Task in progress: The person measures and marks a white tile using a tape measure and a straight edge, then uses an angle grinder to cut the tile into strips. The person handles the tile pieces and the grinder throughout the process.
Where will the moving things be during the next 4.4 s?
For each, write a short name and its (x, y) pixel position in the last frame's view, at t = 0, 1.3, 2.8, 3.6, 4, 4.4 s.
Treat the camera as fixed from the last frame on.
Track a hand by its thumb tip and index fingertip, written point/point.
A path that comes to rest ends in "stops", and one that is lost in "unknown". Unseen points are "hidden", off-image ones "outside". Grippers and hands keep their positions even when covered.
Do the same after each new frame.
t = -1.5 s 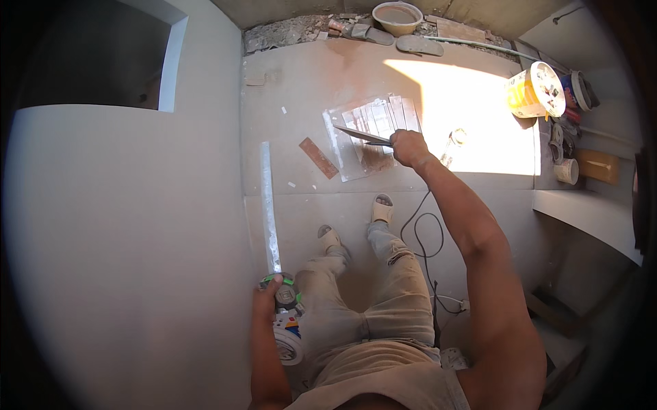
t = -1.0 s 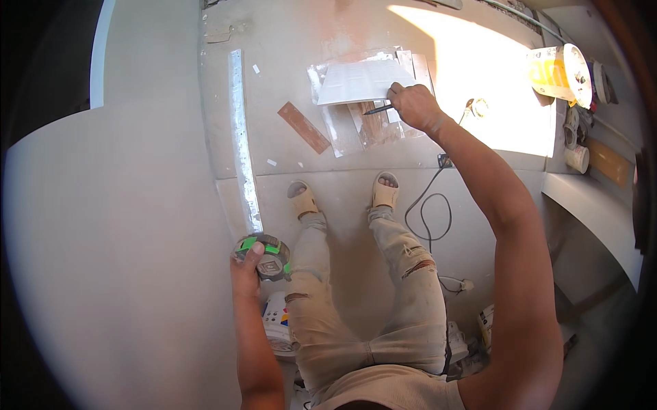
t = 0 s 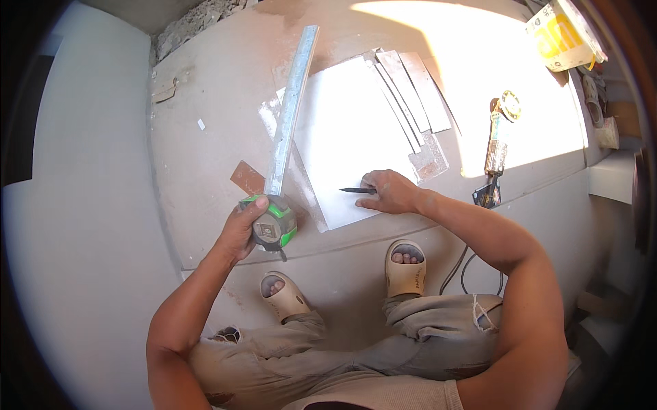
green tape measure: (271, 223) (346, 250) (298, 251) stops
metal straight edge: (291, 111) (449, 145) stops
black marker pen: (359, 190) (371, 205) (429, 171) (423, 188) stops
left hand: (262, 198)/(274, 200) (377, 243)/(366, 233) (321, 238)/(304, 243) stops
right hand: (362, 201)/(364, 187) (373, 233)/(367, 227) (421, 173)/(415, 181) (409, 198)/(410, 199) stops

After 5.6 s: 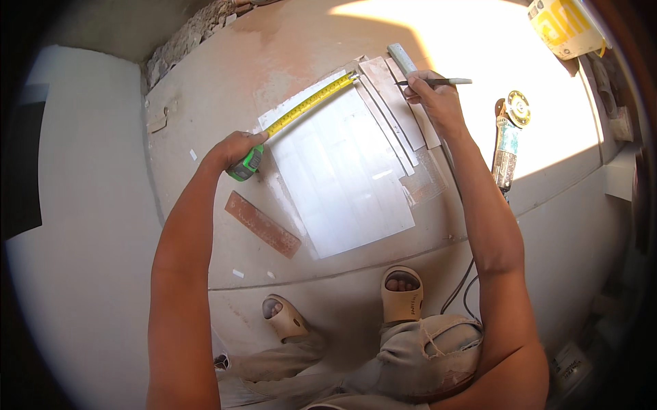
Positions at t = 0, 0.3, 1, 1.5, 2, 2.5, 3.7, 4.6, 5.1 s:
green tape measure: (244, 163) (244, 155) (249, 158) (248, 158) (248, 159) (250, 207) (241, 221) stops
metal straight edge: (409, 68) (409, 68) (409, 68) (409, 68) (409, 68) (447, 127) (381, 174) (375, 159) (380, 160)
black marker pen: (433, 82) (412, 62) (360, 64) (359, 64) (364, 62) hidden (416, 227) stops
left hand: (266, 136)/(257, 151) (264, 132)/(249, 143) (268, 134)/(253, 144) (267, 134)/(253, 143) (267, 135)/(253, 146) (264, 188)/(242, 190) (356, 181)/(331, 128) unknown
right hand: (413, 78)/(408, 81) (389, 60)/(387, 65) (344, 73)/(352, 77) (343, 73)/(354, 76) (347, 71)/(359, 75) (452, 148)/(462, 145) (403, 245)/(404, 244) (405, 241)/(401, 230) (405, 241)/(402, 231)

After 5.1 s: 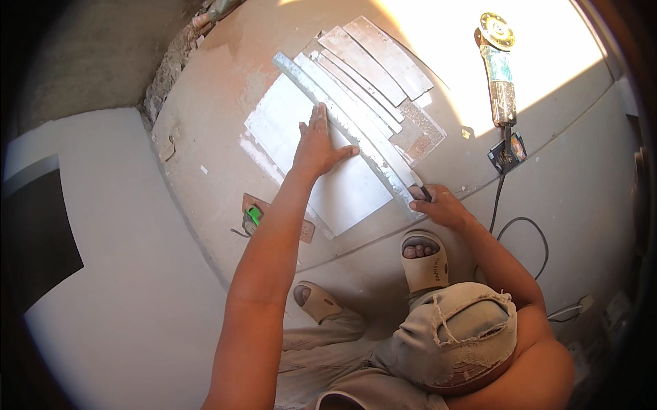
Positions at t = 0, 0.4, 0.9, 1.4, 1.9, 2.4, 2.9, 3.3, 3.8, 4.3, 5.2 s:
metal straight edge: (349, 129) (350, 132) (350, 130) (343, 126) (341, 128) (344, 134) (347, 138) (315, 156) (243, 222) stops
black marker pen: (424, 191) (429, 185) (415, 82) (311, 63) (324, 76) (402, 166) (457, 212) (435, 184) (429, 190) (407, 221) (397, 182)
left hand: (356, 153)/(318, 105) (354, 151)/(316, 106) (355, 152)/(317, 106) (361, 154)/(324, 106) (360, 154)/(323, 106) (354, 151)/(317, 104) (355, 148)/(320, 103) (336, 143)/(302, 131) (246, 209)/(229, 203) (396, 229)/(391, 217) (381, 220)/(377, 207)
right hand: (413, 205)/(411, 194) (418, 198)/(422, 193) (395, 80)/(394, 81) (305, 69)/(307, 61) (322, 80)/(321, 73) (402, 173)/(401, 164) (445, 204)/(450, 205) (432, 187)/(433, 180) (433, 197)/(435, 194) (409, 226)/(409, 221) (401, 170)/(402, 165)

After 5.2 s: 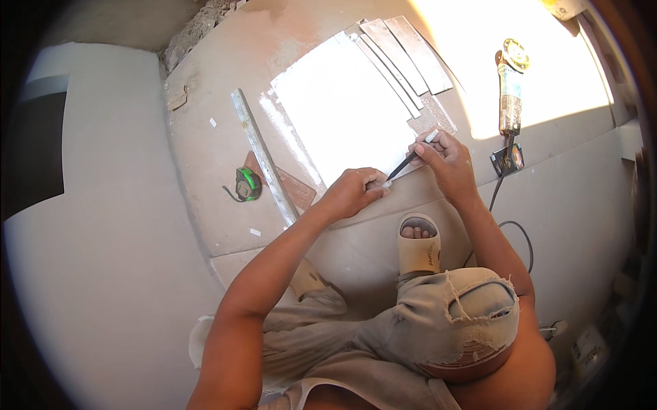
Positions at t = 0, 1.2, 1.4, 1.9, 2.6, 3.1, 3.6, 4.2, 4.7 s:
black marker pen: (412, 156) (413, 174) (436, 163) (439, 156) (433, 156) (440, 160) (436, 156) (441, 156) (436, 163)
left hand: (387, 194)/(384, 182) (396, 201)/(392, 193) (404, 193)/(393, 184) (351, 188)/(336, 192) (345, 185)/(333, 190) (344, 186)/(331, 191) (340, 187)/(327, 192) (275, 172)/(263, 165) (364, 111)/(360, 87)
right hand: (419, 144)/(418, 142) (410, 170)/(410, 175) (432, 146)/(427, 154) (427, 163)/(430, 166) (423, 161)/(426, 165) (428, 157)/(428, 170) (424, 156)/(426, 169) (429, 159)/(431, 168) (420, 170)/(426, 170)

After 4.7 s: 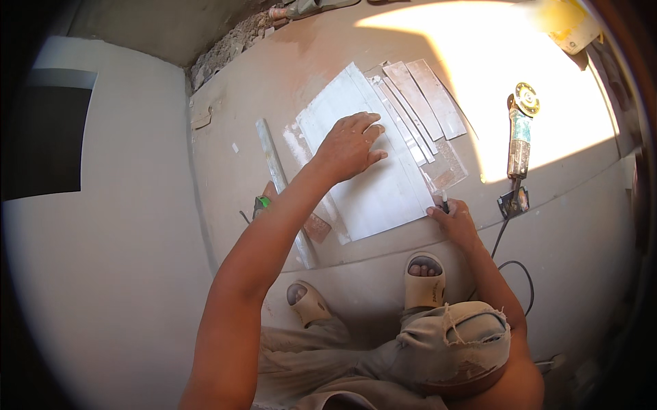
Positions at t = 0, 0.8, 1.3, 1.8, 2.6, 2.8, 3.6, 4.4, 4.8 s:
large white tile: (368, 156) (367, 152) (338, 151) (359, 159) stops
black marker pen: (445, 205) (509, 189) (481, 198) (475, 207) (451, 203) (435, 210) (430, 208) (440, 204) (429, 212)
left hand: (381, 155)/(378, 132) (314, 137)/(301, 142) (269, 143)/(284, 154) (292, 148)/(303, 164) (289, 168)/(286, 178) (315, 186)/(308, 184) (406, 221)/(400, 211) (400, 220)/(402, 216) (398, 219)/(400, 214)
right hand: (429, 212)/(434, 211) (482, 169)/(485, 145) (470, 193)/(468, 194) (463, 201)/(462, 205) (441, 203)/(440, 212) (438, 197)/(434, 210) (435, 195)/(426, 205) (435, 201)/(442, 202) (422, 215)/(426, 210)

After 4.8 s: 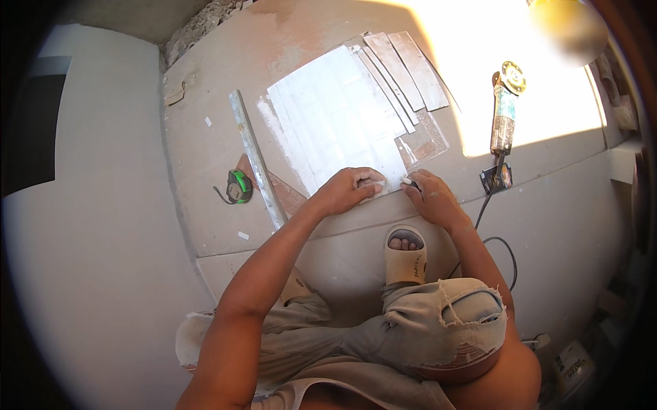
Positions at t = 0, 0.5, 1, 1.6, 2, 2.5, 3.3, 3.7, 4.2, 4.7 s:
green tape measure: (238, 186) (238, 186) (240, 183) (245, 207) (343, 231) (308, 238) stops
black marker pen: (412, 183) (393, 197) (392, 176) (355, 192) (370, 206) (422, 182) (431, 171) stops
left hand: (380, 190)/(381, 185) (388, 196)/(388, 192) (249, 193)/(230, 172) (250, 213)/(253, 197) (352, 248)/(357, 223) (330, 219)/(314, 225) stops
right hand: (405, 186)/(409, 182) (389, 201)/(393, 201) (386, 181)/(390, 177) (347, 200)/(357, 202) (361, 219)/(369, 221) (412, 185)/(414, 192) (415, 170)/(414, 170) (412, 181)/(408, 180) (411, 182)/(407, 181) (412, 177)/(408, 176)

